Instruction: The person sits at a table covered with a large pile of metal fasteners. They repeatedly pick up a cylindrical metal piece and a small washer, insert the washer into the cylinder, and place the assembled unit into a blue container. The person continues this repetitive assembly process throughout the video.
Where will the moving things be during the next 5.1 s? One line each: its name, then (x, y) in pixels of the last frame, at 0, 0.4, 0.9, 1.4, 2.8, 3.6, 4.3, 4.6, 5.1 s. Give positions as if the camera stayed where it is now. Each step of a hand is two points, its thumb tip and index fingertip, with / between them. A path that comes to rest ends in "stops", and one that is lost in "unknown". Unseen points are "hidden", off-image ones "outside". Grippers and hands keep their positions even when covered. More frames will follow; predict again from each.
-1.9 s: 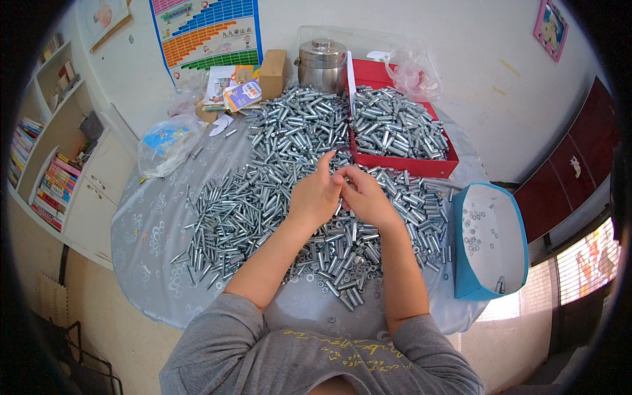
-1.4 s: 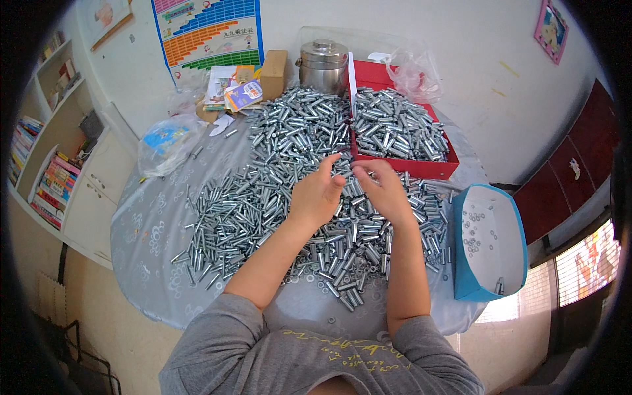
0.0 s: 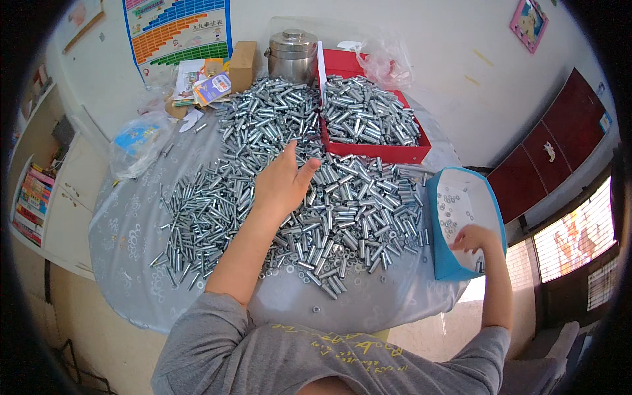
metal sleeve anchor bolt: hidden hidden (374, 192) (327, 151) (324, 171) (325, 173) (322, 173) (319, 170) (317, 169)
left hand: (320, 160)/(292, 144) (327, 163)/(304, 150) (329, 193)/(329, 140) (310, 177)/(312, 143) (336, 190)/(309, 179) (338, 186)/(313, 179) (334, 178)/(311, 176) (332, 175)/(307, 175) (331, 173)/(304, 178)
right hand: (451, 247)/(460, 245) (440, 256)/(441, 251) (384, 192)/(382, 174) (339, 156)/(342, 145) (340, 168)/(333, 164) (341, 159)/(336, 157) (332, 166)/(324, 167) (331, 164)/(320, 160) (330, 163)/(323, 162)

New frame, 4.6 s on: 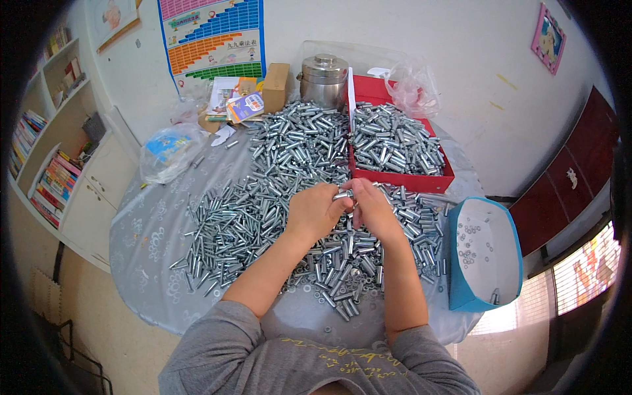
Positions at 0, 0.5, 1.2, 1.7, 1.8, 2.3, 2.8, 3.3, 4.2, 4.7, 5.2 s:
metal sleeve anchor bolt: (344, 196) (343, 194) (341, 194) (341, 196) (346, 195) (342, 195) (347, 201) (341, 191) (338, 192) (368, 188) hidden
left hand: (356, 201)/(332, 200) (355, 200)/(329, 202) (351, 196)/(329, 199) (353, 198)/(332, 200) (356, 200)/(331, 202) (355, 200)/(334, 201) (362, 205)/(334, 210) (351, 197)/(322, 200) (354, 196)/(328, 196) (320, 166)/(299, 168) (322, 174)/(312, 179)
right hand: (356, 191)/(346, 186) (355, 189)/(348, 188) (347, 193)/(347, 197) (349, 187)/(348, 205) (360, 186)/(356, 199) (346, 194)/(346, 199) (352, 201)/(355, 195) (359, 187)/(362, 178) (338, 207)/(336, 201) (368, 194)/(370, 185) (480, 230)/(486, 218)

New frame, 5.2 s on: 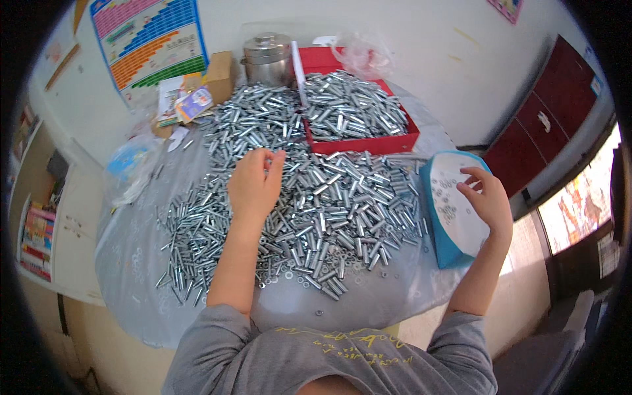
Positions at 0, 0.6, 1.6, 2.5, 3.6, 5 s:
metal sleeve anchor bolt: hidden hidden hidden (298, 158) (279, 170) (290, 180)
left hand: (281, 155)/(272, 162) (293, 157)/(287, 163) (299, 159)/(293, 165) (295, 202)/(274, 125) (298, 210)/(233, 137) (301, 200)/(256, 138)
right hand: (459, 187)/(464, 173) (450, 251)/(452, 252) (451, 259)/(451, 255) (303, 153)/(295, 149) (283, 169)/(283, 176) (296, 187)/(295, 189)

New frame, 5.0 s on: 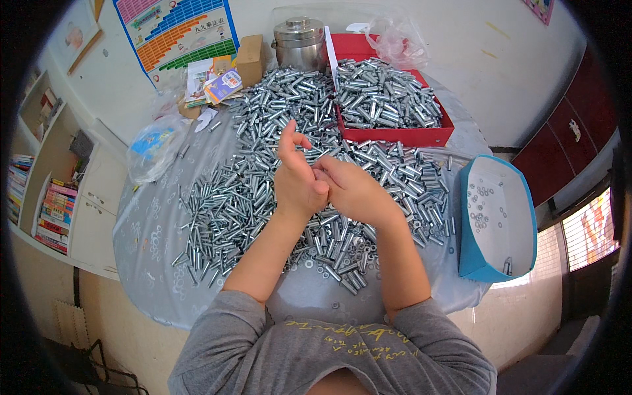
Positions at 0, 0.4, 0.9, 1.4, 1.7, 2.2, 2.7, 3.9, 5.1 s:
metal sleeve anchor bolt: (314, 167) (319, 164) (315, 161) (314, 156) (314, 157) (316, 162) (317, 157) (325, 155) (328, 161)
left hand: (324, 188)/(279, 122) (318, 181)/(287, 119) (315, 176)/(288, 119) (320, 169)/(290, 120) (321, 167)/(291, 120) (325, 171)/(292, 120) (305, 154)/(295, 122) (313, 160)/(300, 124) (306, 158)/(305, 125)
right hand: (319, 174)/(319, 177) (323, 168)/(320, 161) (328, 163)/(323, 151) (324, 158)/(322, 155) (326, 160)/(321, 164) (324, 156)/(318, 158) (343, 155)/(348, 139) (335, 162)/(335, 153) (317, 174)/(314, 164)

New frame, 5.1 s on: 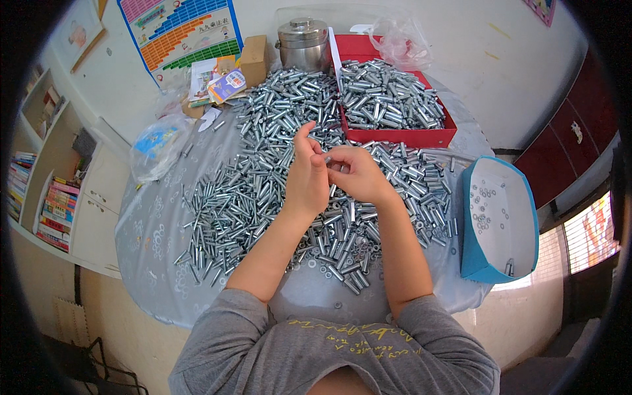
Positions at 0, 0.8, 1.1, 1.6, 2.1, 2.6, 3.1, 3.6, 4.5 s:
metal sleeve anchor bolt: (332, 161) (330, 161) (339, 163) (365, 149) hidden hidden hidden hidden hidden
metal sleeve anchor bolt: (510, 266) (510, 266) (510, 266) (510, 266) (510, 266) (510, 266) (510, 266) (509, 258) (509, 246)
left hand: (311, 157)/(309, 125) (314, 154)/(307, 123) (323, 149)/(306, 125) (288, 128)/(272, 123) (309, 135)/(307, 139) (314, 138)/(312, 141) (316, 138)/(314, 142) stops
right hand: (321, 175)/(318, 164) (319, 168)/(317, 158) (324, 170)/(325, 158) (363, 158)/(371, 139) (498, 257)/(507, 252) (464, 261)/(465, 258) (505, 267)/(521, 255) (504, 275)/(508, 273) (504, 235)/(505, 237)

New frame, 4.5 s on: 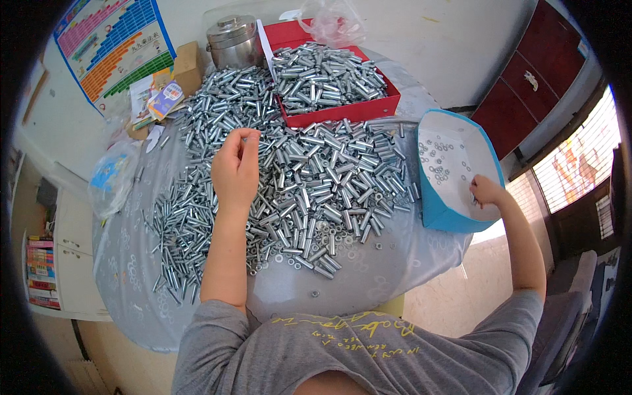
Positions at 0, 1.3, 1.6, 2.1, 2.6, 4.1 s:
metal sleeve anchor bolt: (476, 200) (458, 143) (265, 138) (259, 145) (259, 160) (266, 151)
left hand: (254, 134)/(256, 136) (260, 138)/(265, 136) (222, 167)/(245, 118) (252, 181)/(237, 121) (252, 168)/(246, 169) (256, 141)/(255, 155)
right hand: (471, 189)/(473, 191) (448, 129)/(445, 125) (274, 125)/(276, 117) (270, 132)/(272, 125) (257, 145)/(262, 134) (274, 134)/(286, 151)

